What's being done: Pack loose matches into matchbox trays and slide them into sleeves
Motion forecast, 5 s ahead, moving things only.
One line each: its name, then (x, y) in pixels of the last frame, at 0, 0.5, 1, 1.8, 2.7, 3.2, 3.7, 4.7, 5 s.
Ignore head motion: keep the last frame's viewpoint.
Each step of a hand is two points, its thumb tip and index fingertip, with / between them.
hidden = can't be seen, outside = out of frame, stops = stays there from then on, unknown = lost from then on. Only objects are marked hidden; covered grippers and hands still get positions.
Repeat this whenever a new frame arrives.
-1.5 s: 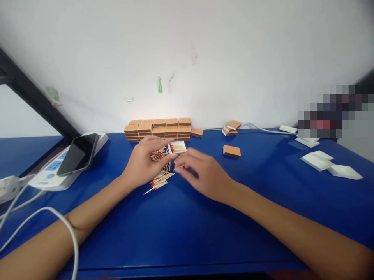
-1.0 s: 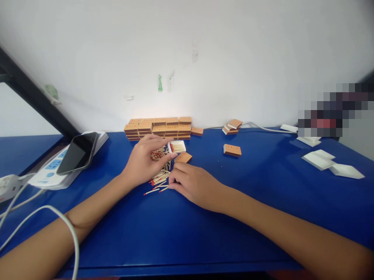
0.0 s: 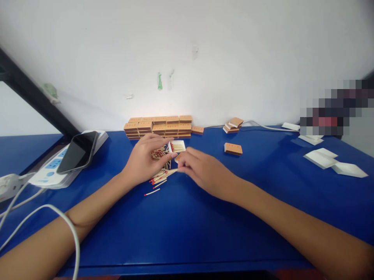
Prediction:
white matchbox tray with matches: (178, 146) (182, 153) (177, 144) (181, 145) (181, 145) (181, 146) (180, 146) (184, 151) (183, 149)
small bunch of red-tipped matches: (171, 172) (182, 150) hidden hidden hidden hidden hidden hidden hidden
red-tipped match: (153, 192) (153, 192) (153, 192) (161, 192) (170, 190) (168, 186) (172, 186) (187, 148) hidden
left hand: (177, 154)/(177, 140) (181, 161)/(183, 147) (178, 151)/(176, 138) (180, 152)/(180, 139) (181, 152)/(181, 138) (180, 152)/(181, 139) (179, 153)/(180, 139) (183, 159)/(185, 144) (182, 158)/(183, 142)
right hand: (179, 166)/(180, 171) (190, 149)/(190, 153) (169, 182)/(169, 182) (163, 187)/(169, 191) (168, 185)/(174, 186) (169, 179)/(171, 185) (172, 178)/(176, 184) (194, 144)/(191, 150) (192, 147)/(189, 152)

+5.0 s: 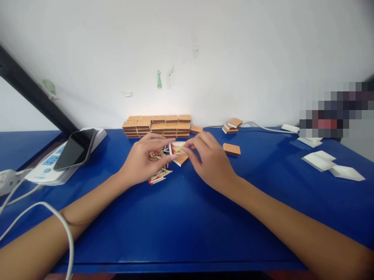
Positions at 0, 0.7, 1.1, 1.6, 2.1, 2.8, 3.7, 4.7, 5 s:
white matchbox tray with matches: (178, 149) (172, 141) (171, 141) (171, 141) (173, 145) (174, 145) (176, 145) (175, 147) (180, 153)
small bunch of red-tipped matches: hidden (164, 178) (168, 179) (169, 181) (177, 154) hidden hidden hidden hidden
small bunch of red-tipped matches: hidden hidden hidden hidden hidden hidden (158, 188) (171, 161) (180, 151)
left hand: (177, 157)/(179, 141) (172, 147)/(170, 135) (171, 149)/(169, 135) (171, 149)/(169, 135) (174, 154)/(173, 139) (174, 152)/(173, 139) (176, 153)/(176, 139) (175, 155)/(175, 141) (178, 161)/(179, 146)
right hand: (188, 146)/(185, 151) (168, 175)/(172, 179) (175, 174)/(177, 178) (176, 178)/(177, 181) (183, 153)/(185, 157) (178, 167)/(178, 170) (166, 187)/(167, 188) (178, 160)/(180, 164) (187, 148)/(188, 151)

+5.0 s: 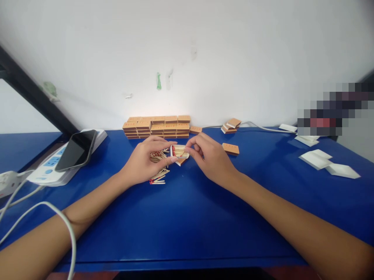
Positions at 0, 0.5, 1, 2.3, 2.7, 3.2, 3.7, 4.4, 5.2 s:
white matchbox tray with matches: (180, 152) (173, 142) (174, 144) (180, 154) (180, 155) (178, 151) (172, 141) stops
small bunch of red-tipped matches: hidden (157, 181) (160, 186) (180, 152) hidden hidden hidden hidden hidden
left hand: (178, 159)/(180, 146) (173, 149)/(172, 136) (174, 151)/(173, 137) (180, 162)/(181, 147) (180, 163)/(182, 148) (177, 158)/(178, 145) (172, 146)/(170, 134) stops
right hand: (187, 147)/(188, 151) (170, 176)/(172, 177) (168, 179)/(171, 183) (186, 152)/(186, 153) (184, 153)/(186, 155) (184, 150)/(185, 155) (165, 179)/(163, 180) (169, 176)/(170, 177) (177, 174)/(179, 177)

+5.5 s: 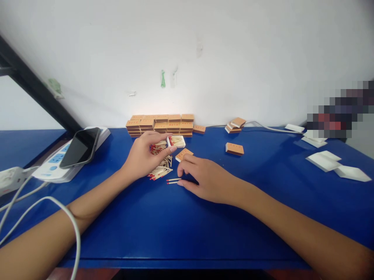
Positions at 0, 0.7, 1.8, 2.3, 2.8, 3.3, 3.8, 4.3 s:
white matchbox tray with matches: (176, 142) (183, 149) (185, 152) (184, 152) (178, 142) stops
small bunch of red-tipped matches: (174, 181) (185, 148) hidden hidden hidden hidden hidden hidden
small bunch of red-tipped matches: hidden hidden hidden hidden hidden (172, 177) (175, 185) (176, 186)
left hand: (177, 147)/(174, 136) (182, 157)/(181, 144) (185, 161)/(186, 146) (184, 159)/(185, 146) (178, 148)/(176, 136) stops
right hand: (181, 181)/(181, 179) (193, 147)/(195, 150) (190, 153)/(191, 155) (190, 150)/(190, 154) (171, 175)/(172, 174) (180, 175)/(182, 178) (182, 181)/(185, 186) (181, 181)/(184, 185)

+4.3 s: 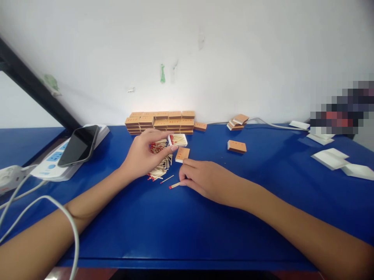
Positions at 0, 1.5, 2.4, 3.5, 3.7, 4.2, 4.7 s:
white matchbox tray with matches: (178, 140) (177, 139) (175, 138) (184, 147) (181, 142) (176, 138) (173, 136)
red-tipped match: (167, 180) (164, 182) (167, 182) (185, 144) hidden hidden hidden
small bunch of red-tipped matches: hidden hidden hidden hidden hidden (157, 176) (165, 177)
left hand: (179, 147)/(177, 133) (178, 146)/(175, 133) (176, 145)/(173, 132) (182, 156)/(184, 141) (181, 152)/(180, 137) (177, 145)/(173, 132) (172, 144)/(171, 130)
right hand: (181, 180)/(184, 184) (168, 178)/(171, 183) (177, 180)/(177, 180) (193, 143)/(193, 146) (192, 143)/(190, 146) (162, 174)/(165, 176) (174, 170)/(178, 175)

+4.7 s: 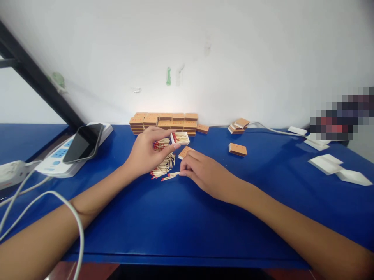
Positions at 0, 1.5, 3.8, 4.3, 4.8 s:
white matchbox tray with matches: (181, 138) (194, 153) (185, 140) stops
small bunch of red-tipped matches: (172, 176) (195, 151) hidden hidden hidden
left hand: (180, 145)/(179, 132) (193, 162)/(196, 147) (184, 147)/(184, 134) stops
right hand: (181, 170)/(184, 175) (197, 152)/(198, 154) unknown

